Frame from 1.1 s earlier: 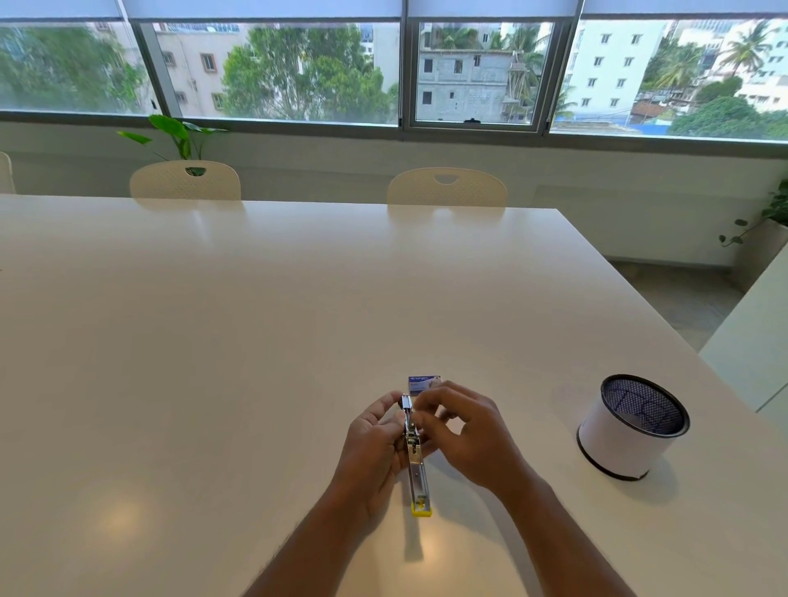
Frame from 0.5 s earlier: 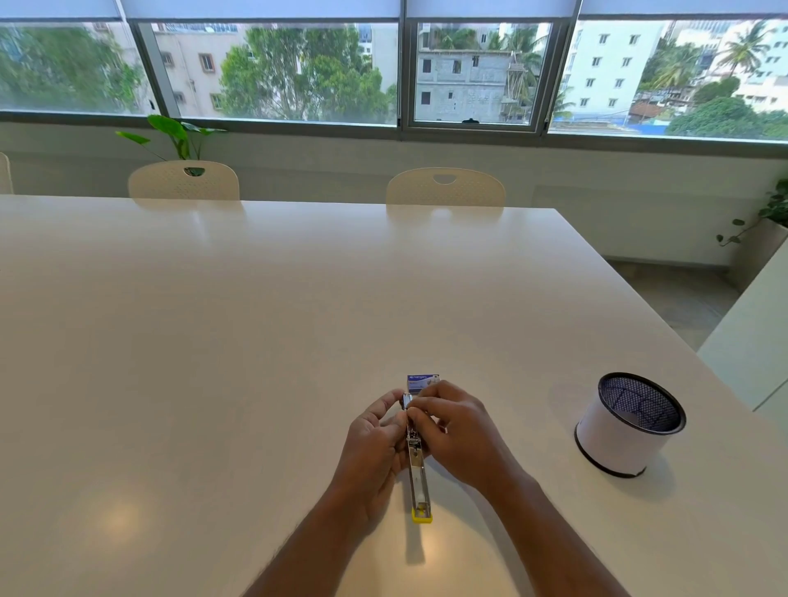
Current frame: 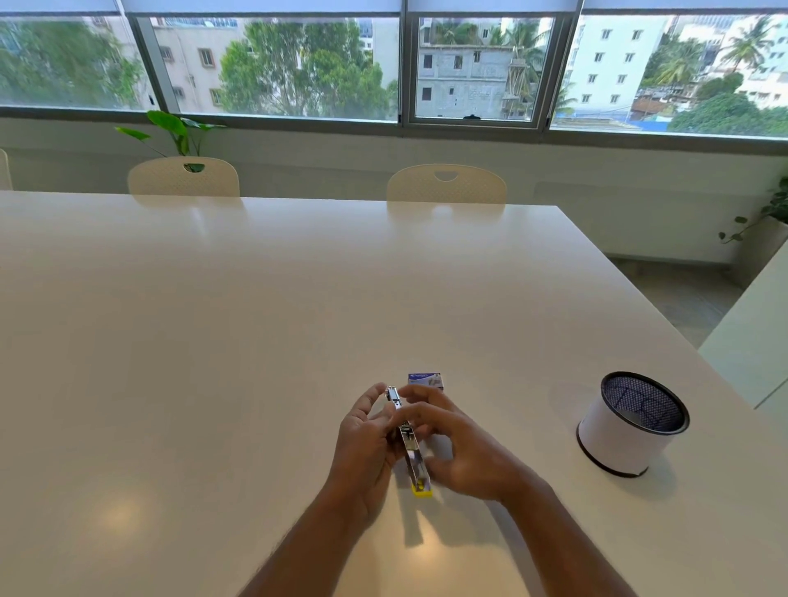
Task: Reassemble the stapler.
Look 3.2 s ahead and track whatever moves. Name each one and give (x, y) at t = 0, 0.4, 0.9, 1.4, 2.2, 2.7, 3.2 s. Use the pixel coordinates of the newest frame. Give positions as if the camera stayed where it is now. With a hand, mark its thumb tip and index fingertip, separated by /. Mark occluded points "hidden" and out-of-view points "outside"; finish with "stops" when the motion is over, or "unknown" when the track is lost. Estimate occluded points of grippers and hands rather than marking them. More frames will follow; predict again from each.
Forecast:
small metal stapler with yellow tips: (410, 444) (414, 410) (426, 416) (421, 419) (422, 423) (433, 424) (438, 437)
left hand: (401, 407)/(388, 384) (407, 406)/(420, 386) (403, 401)/(415, 397) (418, 382)/(427, 379) (420, 381)/(427, 379) (427, 432)/(434, 392) (411, 448)/(415, 404)
right hand: (406, 461)/(388, 421) (415, 399)/(410, 404) (416, 396)/(402, 392) (416, 393)/(401, 387) (419, 395)/(403, 391) (415, 432)/(412, 393) (460, 443)/(456, 395)

